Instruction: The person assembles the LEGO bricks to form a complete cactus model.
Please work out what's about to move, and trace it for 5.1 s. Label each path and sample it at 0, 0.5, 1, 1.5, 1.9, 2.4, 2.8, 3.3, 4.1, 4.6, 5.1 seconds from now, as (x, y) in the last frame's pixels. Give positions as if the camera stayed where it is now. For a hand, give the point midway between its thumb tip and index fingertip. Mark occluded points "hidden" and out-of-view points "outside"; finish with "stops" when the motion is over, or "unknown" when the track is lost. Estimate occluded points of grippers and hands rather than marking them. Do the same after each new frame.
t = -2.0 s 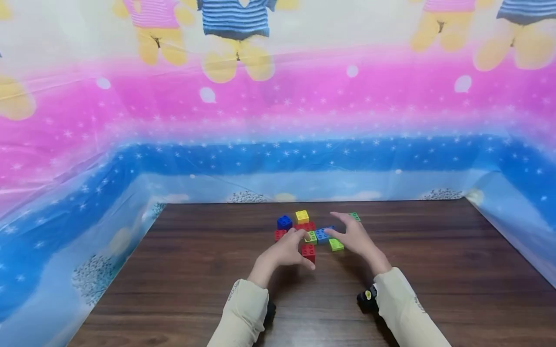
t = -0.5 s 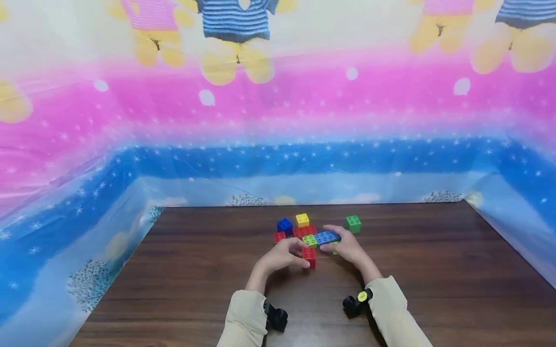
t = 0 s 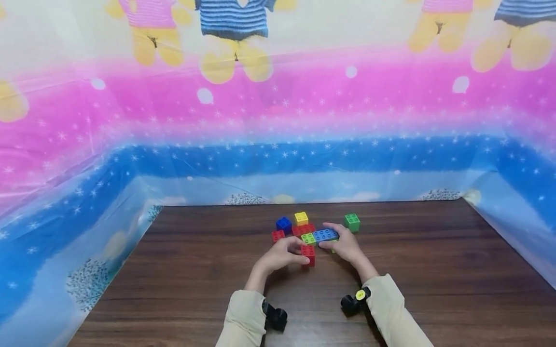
long light blue brick: (326, 236) (326, 236) (330, 232) (333, 229) (329, 229) (323, 235) (319, 239) (318, 241) stops
right hand: (315, 229) (314, 231) (319, 227) (320, 223) (314, 223) (309, 231) (306, 233) (303, 238) stops

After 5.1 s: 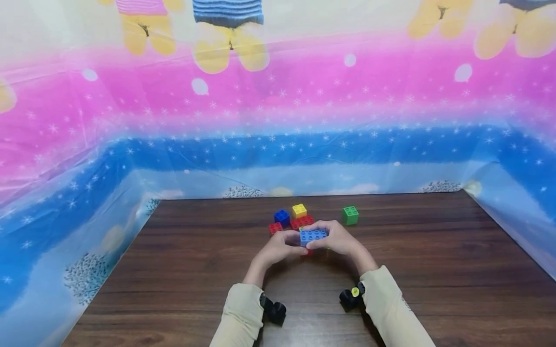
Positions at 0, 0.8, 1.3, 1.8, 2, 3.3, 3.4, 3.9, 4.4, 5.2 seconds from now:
left hand: (301, 239) (301, 240) (301, 240) (298, 241) (294, 237) (297, 228) stops

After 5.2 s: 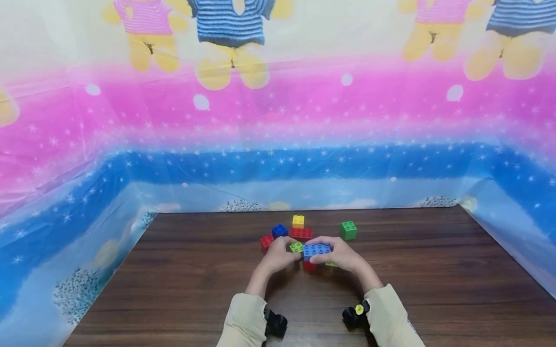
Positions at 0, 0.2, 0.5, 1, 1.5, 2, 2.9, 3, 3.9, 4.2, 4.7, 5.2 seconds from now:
small lime green brick: (296, 248) (297, 246) (298, 244) (297, 239) (299, 236) (302, 236) (308, 241) stops
left hand: (293, 244) (294, 242) (295, 240) (293, 234) (295, 232) (297, 232) (304, 237) (304, 237) (305, 240) stops

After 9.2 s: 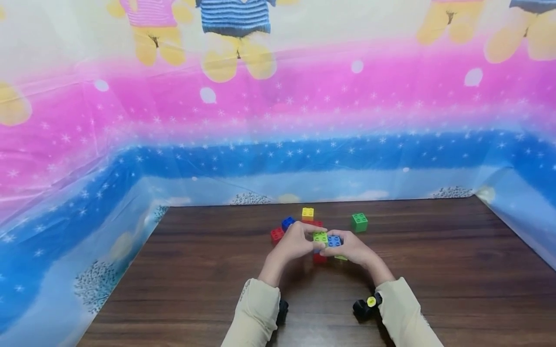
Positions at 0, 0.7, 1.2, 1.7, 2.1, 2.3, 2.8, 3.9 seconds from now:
left hand: (319, 234) (318, 236) (319, 236) (319, 235) (315, 233) (311, 233) (305, 229) (302, 225)

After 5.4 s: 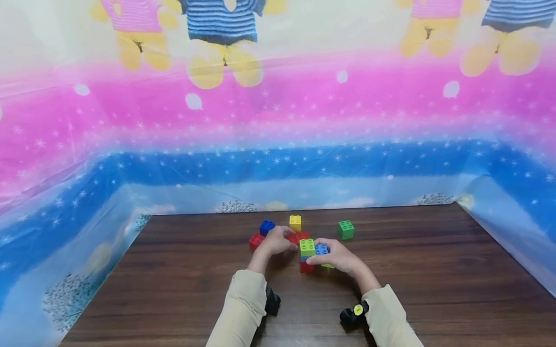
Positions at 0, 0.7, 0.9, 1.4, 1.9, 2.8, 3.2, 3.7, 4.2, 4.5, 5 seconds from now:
left hand: (291, 236) (290, 238) (288, 237) (284, 230) (283, 229) (294, 234) (294, 235) (300, 236) stops

